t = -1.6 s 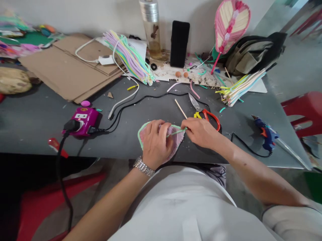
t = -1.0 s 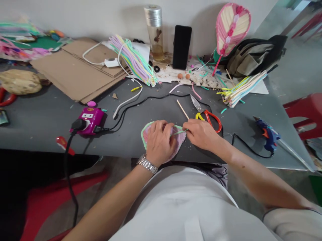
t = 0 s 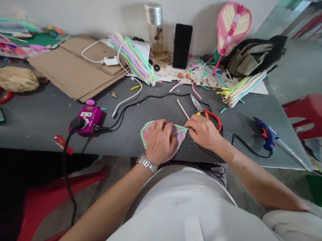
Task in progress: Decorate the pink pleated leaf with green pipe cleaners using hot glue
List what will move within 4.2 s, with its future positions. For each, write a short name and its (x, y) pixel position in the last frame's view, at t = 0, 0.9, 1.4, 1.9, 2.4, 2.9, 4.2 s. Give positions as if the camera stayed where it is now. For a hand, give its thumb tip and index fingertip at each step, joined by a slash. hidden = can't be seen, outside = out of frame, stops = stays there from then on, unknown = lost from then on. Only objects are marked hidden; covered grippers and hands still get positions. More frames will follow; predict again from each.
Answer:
pink pleated leaf with green trim: (163, 139) (164, 140) (160, 120) (198, 88) (185, 93) (200, 97) (201, 99)
left hand: (172, 135)/(174, 128) (151, 130)/(153, 123) (103, 135)/(101, 136) (204, 132)/(200, 139) (193, 130)/(190, 134) (193, 134)/(190, 135) (196, 134)/(192, 133)
right hand: (191, 128)/(185, 130) (191, 127)/(190, 129) (196, 126)/(195, 129) (199, 136)/(196, 135) (191, 141)/(194, 132) (190, 138)/(189, 137) (198, 145)/(196, 142)

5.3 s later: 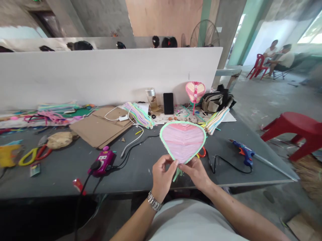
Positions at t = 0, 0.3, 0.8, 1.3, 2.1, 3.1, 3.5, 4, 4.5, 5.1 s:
pink pleated leaf with green trim: (183, 140) (184, 143) (183, 146) (181, 144) (180, 146) (183, 150) (182, 156) (181, 161) (181, 163) (179, 159)
left hand: (177, 161)/(177, 161) (180, 163)/(177, 167) (178, 165)/(175, 169) (178, 165)/(176, 165) (176, 164)/(174, 168) (161, 146)/(159, 138) (162, 145)/(165, 142) (160, 152)/(165, 151) (159, 155)/(165, 156) (156, 150)/(160, 151)
right hand: (177, 166)/(176, 162) (177, 167)/(176, 163) (176, 171)/(174, 166) (176, 173)/(174, 165) (176, 173)/(174, 165) (180, 177)/(179, 175) (178, 180)/(175, 175) (178, 183)/(176, 177) stops

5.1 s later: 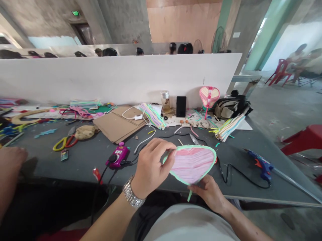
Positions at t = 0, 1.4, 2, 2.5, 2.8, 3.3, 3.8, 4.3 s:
pink pleated leaf with green trim: (191, 163) (185, 164) (183, 161) (180, 163) (182, 164) (188, 169) (177, 158) (173, 154)
left hand: (172, 150)/(175, 152) (166, 148)/(168, 154) (165, 150)/(166, 150) (164, 150)/(163, 152) (165, 150)/(164, 154) (169, 171)/(171, 166) (156, 154)/(158, 151) (156, 148)/(154, 145)
right hand: (188, 187)/(185, 180) (188, 191)/(187, 186) (189, 192)/(188, 184) (187, 194)/(187, 185) (189, 192)/(186, 182) (190, 189)/(190, 180) (191, 186)/(191, 185) (189, 190)/(193, 187)

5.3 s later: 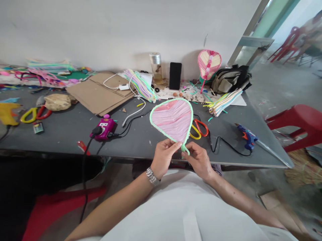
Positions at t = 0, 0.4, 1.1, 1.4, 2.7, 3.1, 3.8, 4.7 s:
pink pleated leaf with green trim: (173, 119) (172, 119) (174, 119) (173, 118) (176, 118) (171, 154) (178, 170) (176, 116)
left hand: (183, 143)/(180, 149) (181, 143)/(178, 149) (180, 143)/(177, 150) (180, 141)/(176, 147) (182, 144)/(179, 149) (165, 146)/(169, 141) (168, 142)/(171, 141) (181, 143)/(180, 144)
right hand: (182, 153)/(184, 154) (186, 151)/(184, 152) (183, 150)/(186, 154) (185, 149)/(185, 150) (180, 149)/(183, 152) (189, 151)/(186, 149) (195, 152)/(193, 148) (187, 143)/(185, 143)

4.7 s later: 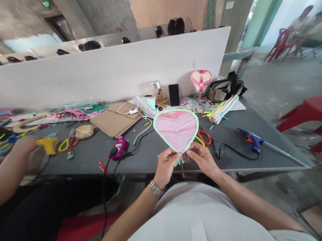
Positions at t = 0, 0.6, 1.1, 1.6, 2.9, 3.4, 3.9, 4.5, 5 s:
pink pleated leaf with green trim: (177, 129) (172, 132) (193, 131) (185, 137) (174, 145) stops
left hand: (183, 153)/(183, 154) (181, 160)/(183, 164) (170, 166)/(169, 157) (156, 153)/(155, 151) (157, 119)/(158, 122) (163, 123)/(159, 114) (163, 124)/(160, 116) (172, 123)/(176, 126) (168, 119)/(171, 127)
right hand: (188, 152)/(187, 153) (181, 149)/(182, 150) (200, 144)/(203, 145) (196, 150)/(198, 151) (186, 131)/(186, 133) unknown

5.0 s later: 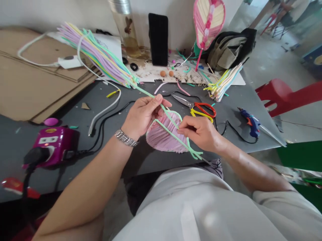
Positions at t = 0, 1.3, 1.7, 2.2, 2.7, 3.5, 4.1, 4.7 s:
green pipe cleaner: (165, 110) (171, 110) (170, 108) (165, 103) (157, 100) (173, 126) (169, 148) (141, 146)
left hand: (162, 92)/(165, 106) (175, 107)/(172, 113) (172, 106)/(168, 110) (170, 105)/(166, 108) (160, 97)/(156, 101) (177, 114)/(168, 115) (166, 103)/(165, 103) (152, 108)/(153, 110)
right hand: (179, 131)/(183, 135) (188, 131)/(189, 137) (190, 129)/(190, 135) (188, 130)/(188, 137) (187, 138)/(189, 140) (164, 95)/(170, 101) (165, 97)/(173, 102) (165, 113)/(166, 113)

